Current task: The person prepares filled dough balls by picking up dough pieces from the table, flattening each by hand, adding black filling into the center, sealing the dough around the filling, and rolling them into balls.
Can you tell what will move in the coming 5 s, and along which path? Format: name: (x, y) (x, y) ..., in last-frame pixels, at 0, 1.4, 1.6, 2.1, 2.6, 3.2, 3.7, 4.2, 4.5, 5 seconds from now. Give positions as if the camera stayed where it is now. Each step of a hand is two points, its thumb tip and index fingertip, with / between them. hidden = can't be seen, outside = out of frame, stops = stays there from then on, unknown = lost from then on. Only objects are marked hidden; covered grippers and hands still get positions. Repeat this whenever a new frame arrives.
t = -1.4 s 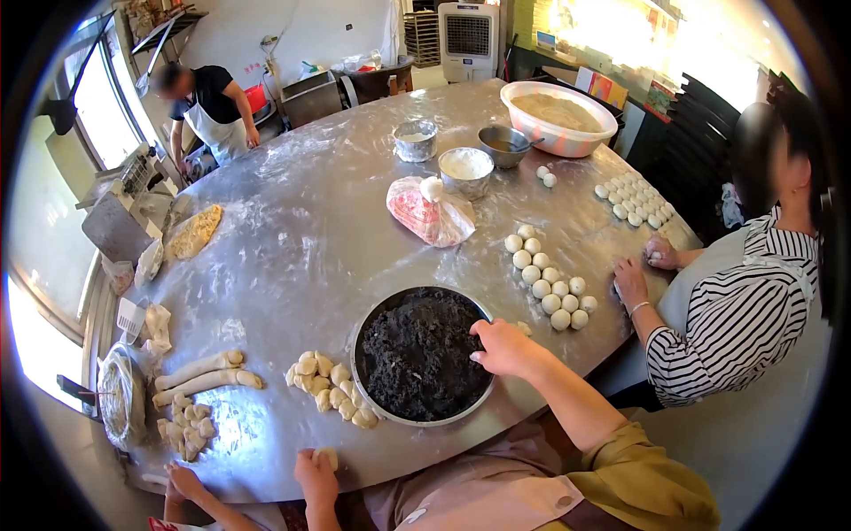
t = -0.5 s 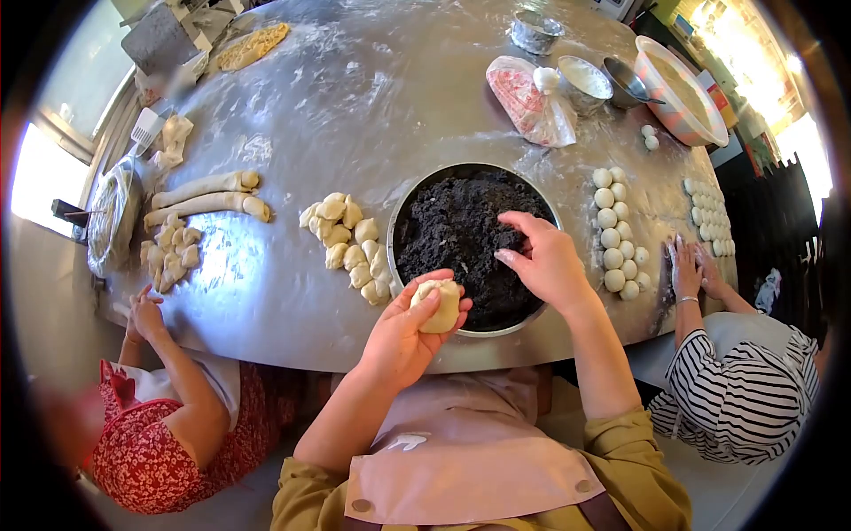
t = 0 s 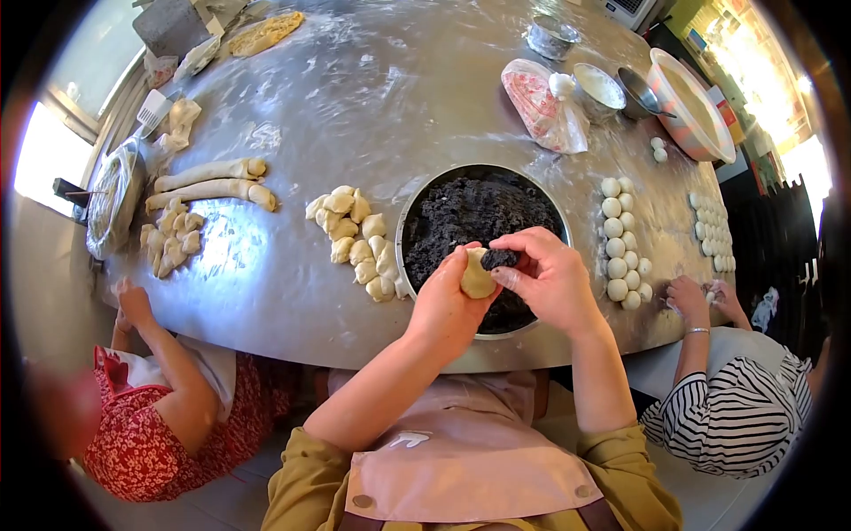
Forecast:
pale dough piece: (476, 273) (485, 285) (478, 290) (504, 296) (494, 289) (472, 291) (464, 298) (480, 292) (502, 293) (658, 243)
lump of black filling: (499, 259) (490, 282) hidden hidden hidden hidden hidden hidden hidden hidden
left hand: (461, 250)/(478, 243) (474, 265)/(493, 258) (478, 278)/(490, 268) (490, 285)/(507, 265) (414, 263)/(450, 217) (430, 237)/(463, 280) (431, 255)/(481, 266) (427, 259)/(474, 210) (471, 255)/(508, 262) (347, 301)/(364, 276)
right hand: (500, 274)/(500, 245) (463, 318)/(484, 246) (464, 306)/(474, 263) (531, 276)/(512, 230) (496, 270)/(488, 253) (506, 276)/(503, 216) (474, 288)/(456, 271) (523, 272)/(474, 257) (495, 287)/(477, 266) (656, 235)/(658, 241)

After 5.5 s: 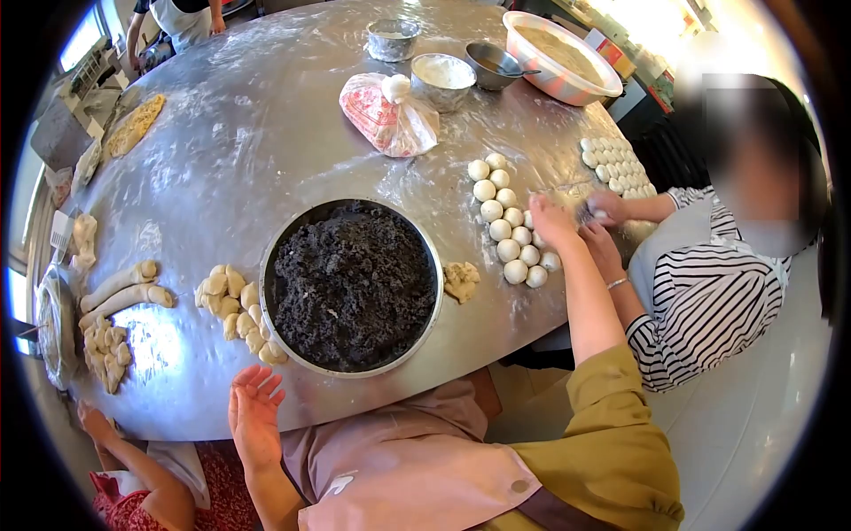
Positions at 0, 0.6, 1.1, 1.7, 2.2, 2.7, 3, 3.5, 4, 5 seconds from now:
pale dough piece: (231, 325) (231, 325) (226, 378) hidden hidden (247, 384) (306, 357) (339, 328) (323, 319) (318, 311)
lump of black filling: hidden hidden hidden hidden hidden hidden (367, 279) (320, 315) (327, 313) (313, 308)
left hand: (238, 387)/(252, 367) (238, 349)/(219, 330) (229, 399)/(223, 383) (239, 367)/(217, 345) (241, 379)/(224, 370) (231, 374)/(239, 358) (297, 345)/(310, 325) (301, 306)/(329, 288) (304, 302)/(321, 288) (310, 301)/(311, 284)
right hand: (532, 198)/(540, 201) (485, 255)/(466, 248) (439, 268)/(424, 262) (420, 268)/(414, 264) (332, 288)/(318, 261) (365, 303)/(351, 286) (368, 287)/(362, 276) (323, 327)/(300, 297) (329, 320)/(306, 300) (348, 282)/(336, 261)

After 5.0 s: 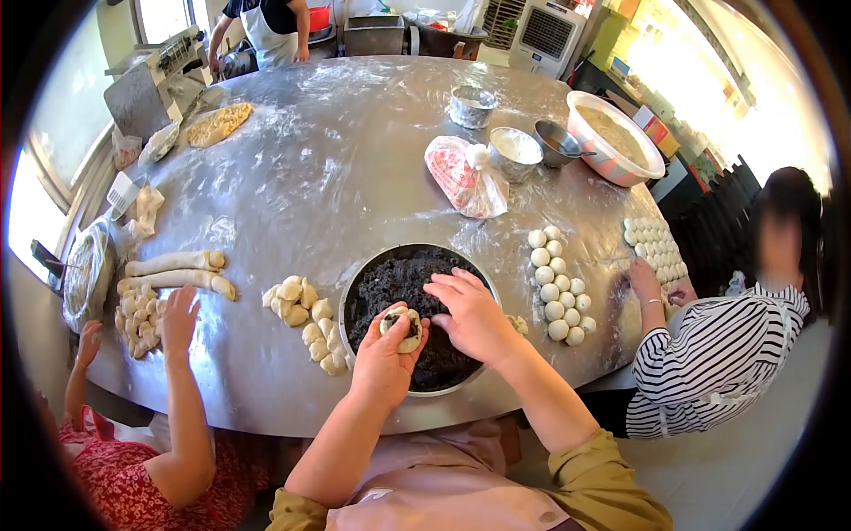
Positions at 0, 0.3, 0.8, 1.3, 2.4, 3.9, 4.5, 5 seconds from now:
pale dough piece: (402, 329) (402, 327) (401, 332) (420, 333) hidden hidden (432, 375) (419, 393)
left hand: (400, 319)/(402, 305) (398, 312)/(401, 302) (389, 312)/(398, 300) (419, 324)/(421, 313) (415, 313)/(434, 312) (435, 361)/(433, 345) (442, 375)/(429, 378) (397, 344)/(413, 389)
right hand: (438, 308)/(433, 289) (431, 310)/(431, 298) (412, 331)/(410, 311) (409, 351)/(415, 307) (443, 304)/(421, 278) (405, 342)/(417, 296) (442, 351)/(443, 348) (499, 329)/(499, 319)

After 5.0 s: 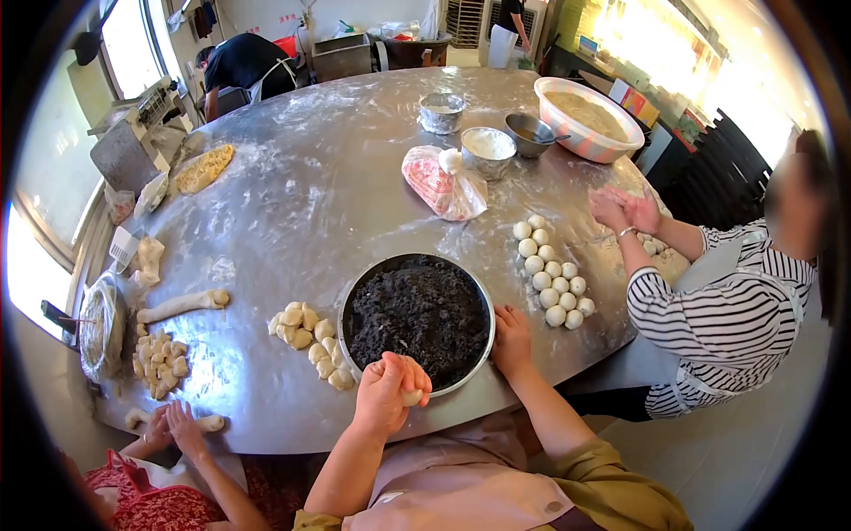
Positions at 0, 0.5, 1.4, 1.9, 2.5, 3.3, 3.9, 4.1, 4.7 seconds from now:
pale dough piece: (411, 393) (379, 373) (379, 348) (384, 361) (404, 367) (531, 285) (576, 251) (574, 249) (562, 255)
left hand: (384, 350)/(406, 390) (326, 327)/(356, 363) (299, 341)/(364, 295) (331, 358)/(382, 307) (378, 339)/(415, 342) (400, 332)/(430, 329) (294, 385)/(306, 371) (294, 397)/(305, 387) (314, 397)/(329, 392)
right hand: (493, 324)/(492, 315) (471, 327)/(474, 303) (407, 318)/(383, 343) (402, 345)/(381, 354) (406, 347)/(395, 348) (421, 347)/(407, 326) (578, 242)/(584, 247) (573, 240)/(582, 247) (591, 234)/(580, 237)

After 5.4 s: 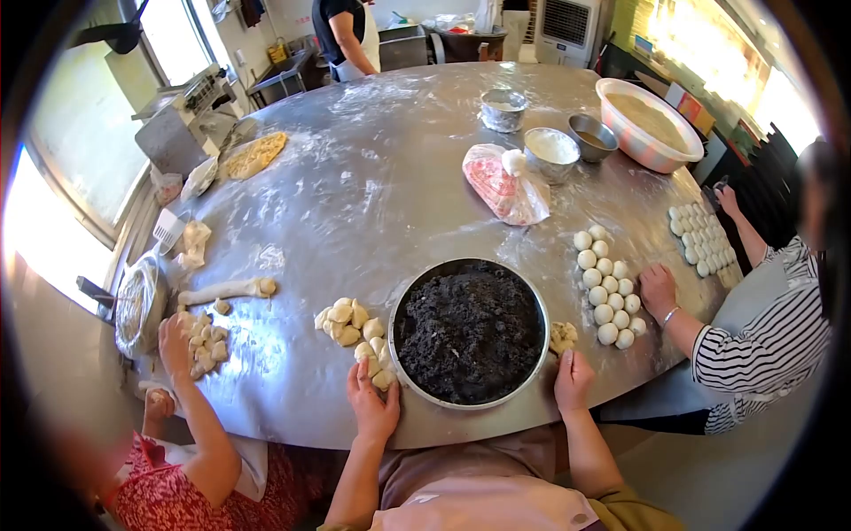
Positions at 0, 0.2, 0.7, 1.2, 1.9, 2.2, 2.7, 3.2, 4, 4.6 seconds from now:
pale dough piece: (383, 380) (386, 379) (387, 380) (382, 383) (382, 383) (382, 383) (377, 385) (366, 398) (350, 393) (351, 398)
left hand: (393, 384)/(367, 359) (394, 383)/(375, 361) (398, 389)/(385, 374) (393, 388)/(384, 375) (400, 385)/(385, 372) (402, 385)/(382, 375) (393, 389)/(381, 376) (376, 402)/(369, 396) (351, 404)/(324, 384) (351, 400)/(342, 388)
right hand: (568, 352)/(566, 367) (562, 353)/(561, 367) (556, 352)/(559, 365) (617, 321)/(632, 305) (648, 289)/(661, 273) (599, 349)/(598, 338) (563, 370)/(561, 367) (556, 369)/(556, 367) (551, 364)/(549, 366) (549, 364)/(550, 359)

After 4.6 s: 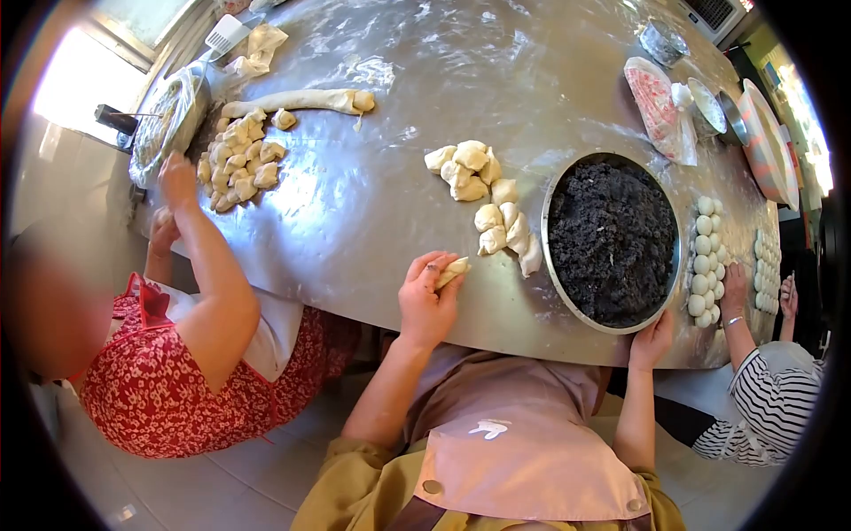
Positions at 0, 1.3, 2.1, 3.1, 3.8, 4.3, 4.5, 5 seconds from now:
pale dough piece: (451, 272) hidden hidden (585, 243) (585, 217) stops
left hand: (458, 277)/(453, 257) (471, 265)/(458, 230) (474, 281)/(453, 258) (590, 228)/(594, 216) (589, 209)/(589, 194) stops
right hand: (657, 309)/(656, 305) (662, 311)/(656, 310) (662, 312)/(659, 310) (662, 312)/(662, 316) (663, 312)/(664, 313) (662, 311)/(664, 312) (667, 310)/(665, 310) (694, 280)/(691, 273)

